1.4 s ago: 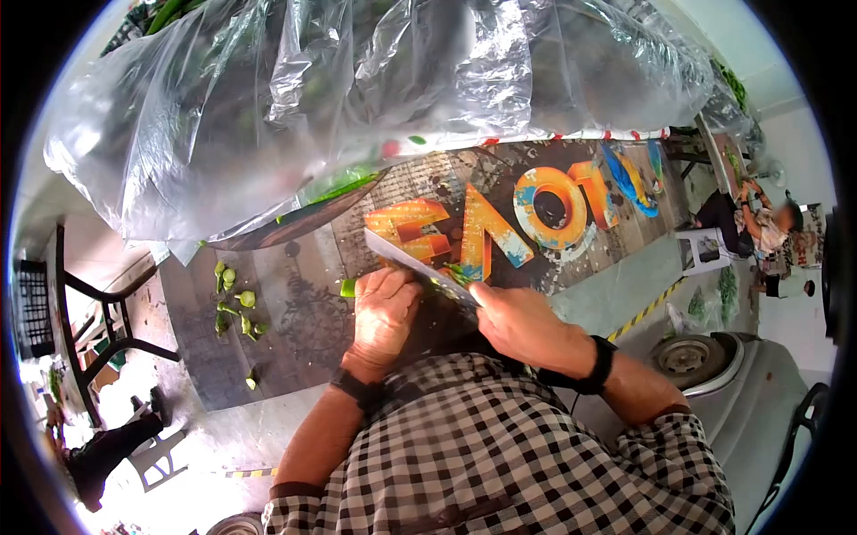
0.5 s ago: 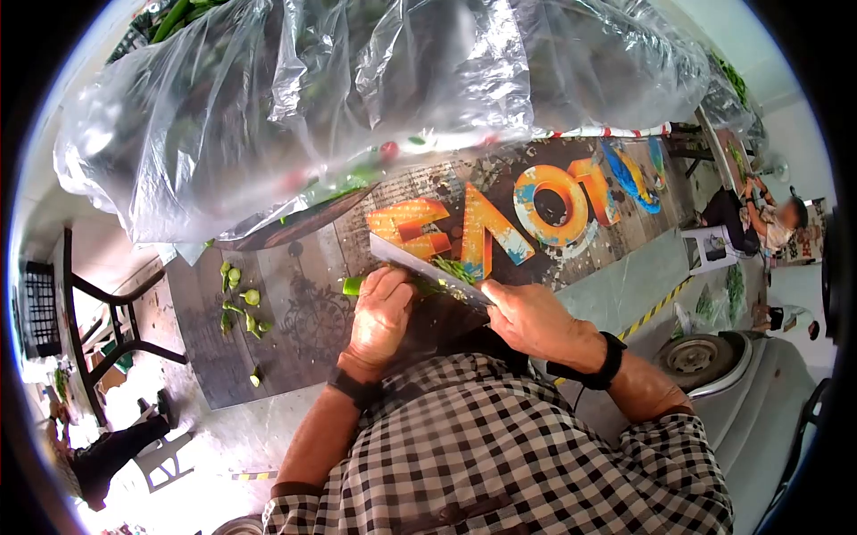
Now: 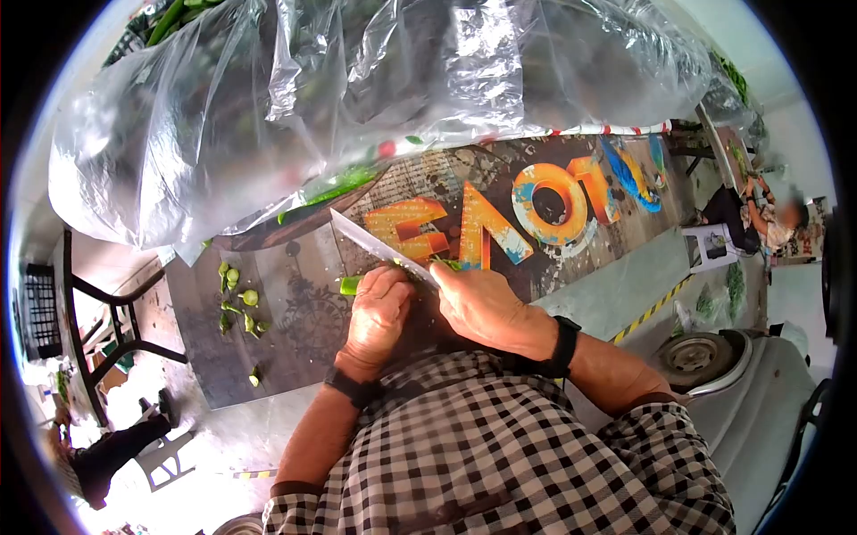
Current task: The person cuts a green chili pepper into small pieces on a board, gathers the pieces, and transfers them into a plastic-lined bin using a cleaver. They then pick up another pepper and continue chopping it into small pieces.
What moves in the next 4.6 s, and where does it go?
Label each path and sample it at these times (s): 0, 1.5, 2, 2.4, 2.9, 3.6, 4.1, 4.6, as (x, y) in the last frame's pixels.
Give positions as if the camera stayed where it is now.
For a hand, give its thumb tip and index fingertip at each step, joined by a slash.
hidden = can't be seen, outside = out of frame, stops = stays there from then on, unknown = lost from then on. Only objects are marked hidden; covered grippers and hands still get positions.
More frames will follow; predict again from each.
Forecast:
steel cleaver: (383, 249) (415, 274) (377, 261) (412, 261) (404, 271) (414, 270) (405, 277) (358, 261)
left hand: (405, 302)/(412, 292) (392, 301)/(402, 292) (394, 303)/(403, 291) (389, 303)/(400, 291) (391, 302)/(400, 295) stops
right hand: (444, 297)/(439, 278) (492, 309)/(490, 294) (451, 296)/(447, 284) (478, 301)/(473, 282) (475, 307)/(471, 293) (481, 308)/(474, 288) (478, 308)/(474, 298) (427, 296)/(423, 283)

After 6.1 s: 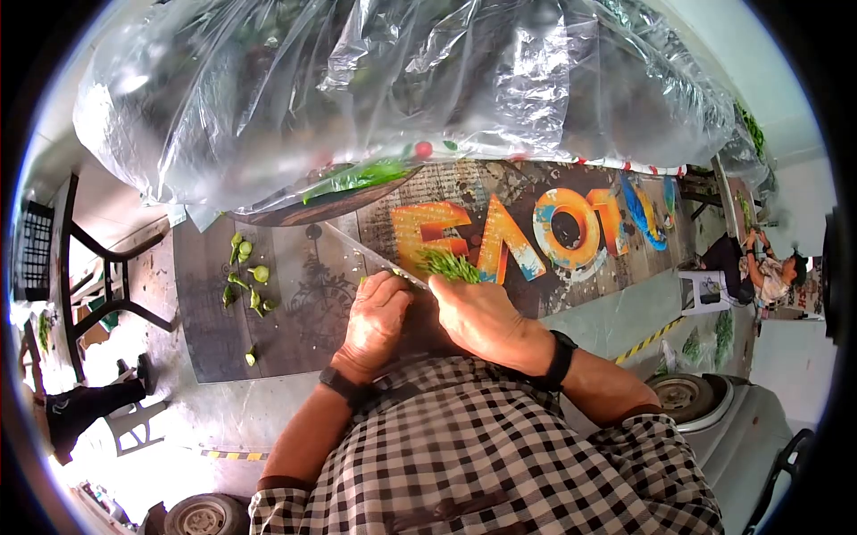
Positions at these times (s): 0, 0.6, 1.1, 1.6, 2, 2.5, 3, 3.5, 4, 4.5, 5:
steel cleaver: (375, 258) (455, 267) (418, 281) (396, 270) (409, 275) (414, 281) (400, 276) (416, 274) (411, 284) (401, 280) (402, 276)
green chili pepper: (364, 281) (409, 287) (404, 291) hidden hidden hidden hidden hidden hidden hidden hidden
left hand: (402, 304)/(411, 298) (393, 303)/(406, 291) (393, 304)/(402, 291) (390, 301)/(402, 292) stops
right hand: (443, 307)/(441, 292) (501, 315)/(505, 303) (479, 325)/(479, 310) (457, 318)/(456, 304) (471, 321)/(464, 303) (477, 328)/(474, 314) (460, 327)/(459, 309) (472, 324)/(470, 305) (471, 328)/(471, 314) (459, 335)/(458, 315) (459, 324)/(459, 305)

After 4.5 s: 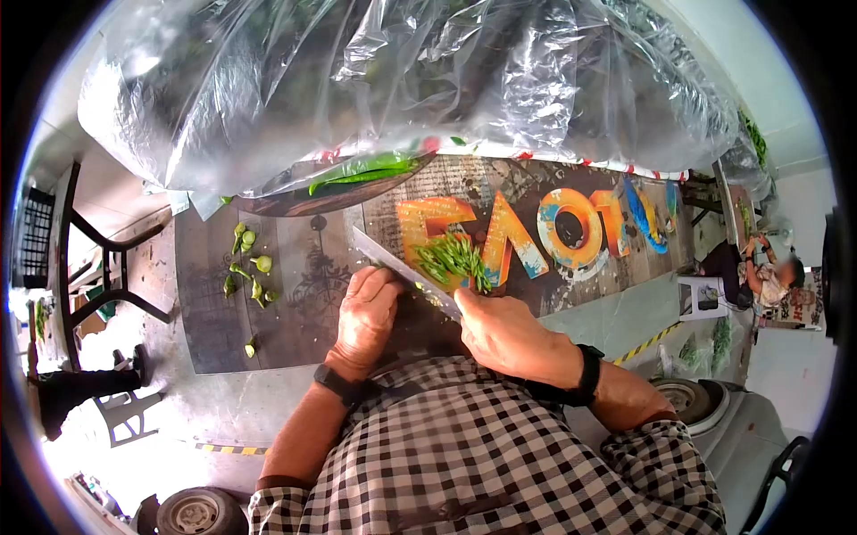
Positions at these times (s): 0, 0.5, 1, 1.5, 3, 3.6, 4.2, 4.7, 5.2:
steel cleaver: (406, 273) (407, 269) (413, 273) (411, 273) (371, 258) (420, 273) (410, 282) (364, 256) (422, 272)
left hand: (389, 297)/(403, 287) (388, 297)/(402, 288) (387, 303)/(399, 291) (381, 294)/(390, 285) stops
right hand: (463, 330)/(462, 309) (463, 318)/(464, 300) (469, 320)/(470, 303) (467, 319)/(469, 304) (435, 311)/(433, 294) (474, 326)/(477, 310) (469, 335)/(472, 315) (428, 306)/(430, 298) (477, 324)/(479, 311)

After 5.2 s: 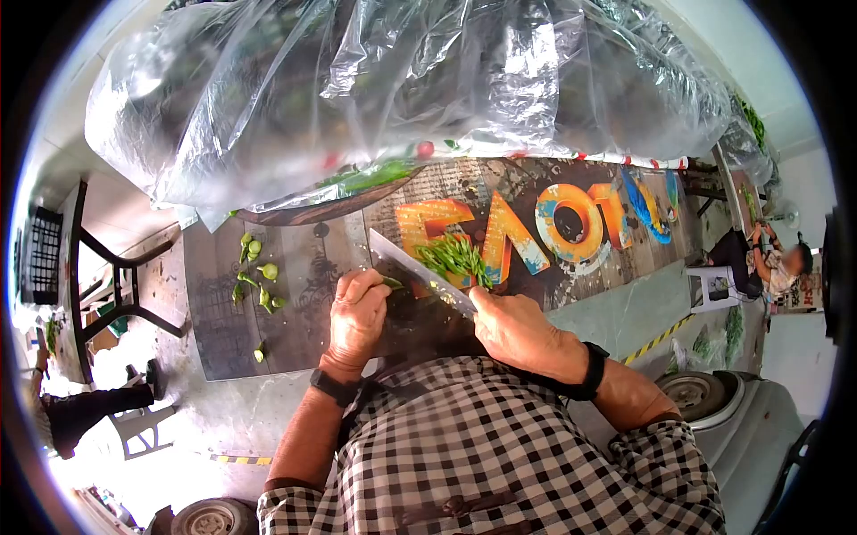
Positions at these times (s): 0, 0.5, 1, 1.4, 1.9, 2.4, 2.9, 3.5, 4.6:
steel cleaver: (422, 272) (395, 280) (391, 284) (394, 282) (397, 273) (395, 285) (384, 279) stops
right hand: (478, 321)/(480, 308) (467, 328)/(462, 308) (470, 331)/(462, 309) (467, 329)/(463, 308) (461, 321)/(460, 308) (469, 334)/(464, 314) (458, 332)/(457, 312) (449, 315)/(449, 303) (451, 323)/(440, 308)

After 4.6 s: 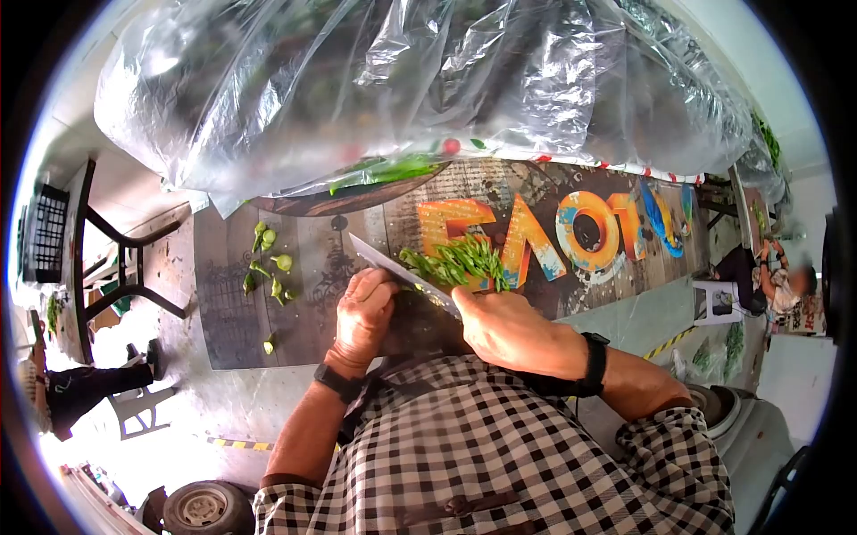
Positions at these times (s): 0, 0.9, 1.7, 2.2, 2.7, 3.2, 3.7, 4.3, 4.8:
steel cleaver: (403, 274) (419, 274) (377, 255) (435, 277) (414, 273) (410, 273) (407, 269) (385, 266) (412, 262)
left hand: (384, 296)/(396, 289) (387, 294)/(397, 289) (384, 298)/(396, 291) (386, 295)/(397, 291) (374, 303)/(380, 298) (386, 293)/(392, 284) stops
right hand: (469, 327)/(460, 311) (484, 323)/(481, 307) (439, 306)/(442, 296) (490, 322)/(491, 304) (480, 322)/(480, 304) (474, 320)/(474, 308) (471, 312)/(470, 301) (459, 308)/(459, 292) (472, 304)/(476, 292)

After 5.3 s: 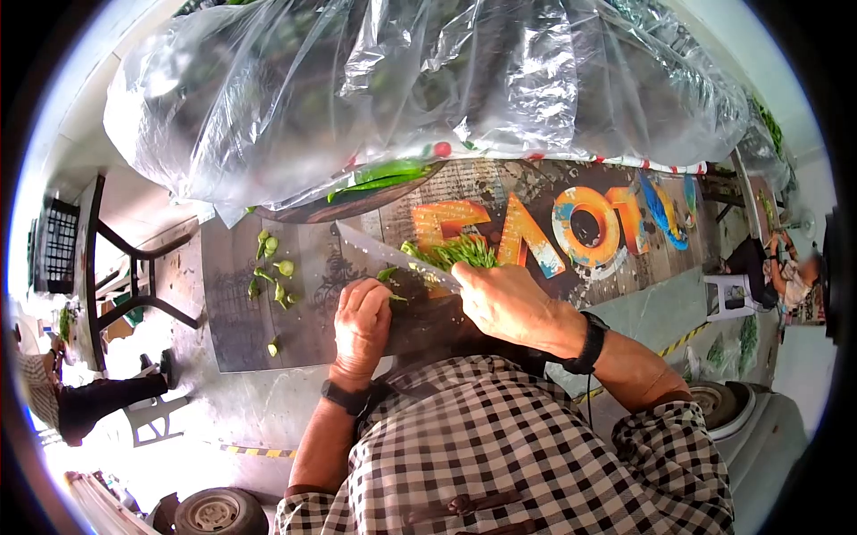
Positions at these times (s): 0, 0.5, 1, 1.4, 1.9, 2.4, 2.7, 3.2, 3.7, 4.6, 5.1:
steel cleaver: (398, 258) (418, 252) (449, 232) (453, 246) (425, 250) (424, 250) (418, 253) (406, 250) (416, 267) (396, 272) (430, 255)
green chili pepper: (388, 277) (395, 281) (403, 259) (395, 281) (409, 265) (408, 267) (404, 270) (398, 274) (391, 279) stops
pile of sliced green pepper: (459, 254) (459, 254) (440, 255) (458, 248) stops
left hand: (383, 299)/(387, 293) (382, 275)/(385, 268) (403, 264)/(399, 256) (380, 267)/(386, 261) (399, 280)/(404, 264) (397, 287)/(403, 267) (398, 285)/(404, 268) (399, 286)/(406, 270) (382, 301)/(387, 292) (381, 299)/(390, 287) (379, 306)/(387, 292)
right hand: (466, 299)/(468, 283) (477, 295)/(480, 284) (503, 277)/(508, 268) (510, 288)/(519, 285) (489, 287)/(492, 281) (485, 286)/(490, 279) (481, 289)/(484, 278) (467, 285)/(465, 273) (481, 309)/(482, 299) (460, 318)/(461, 308) (485, 300)/(489, 284)

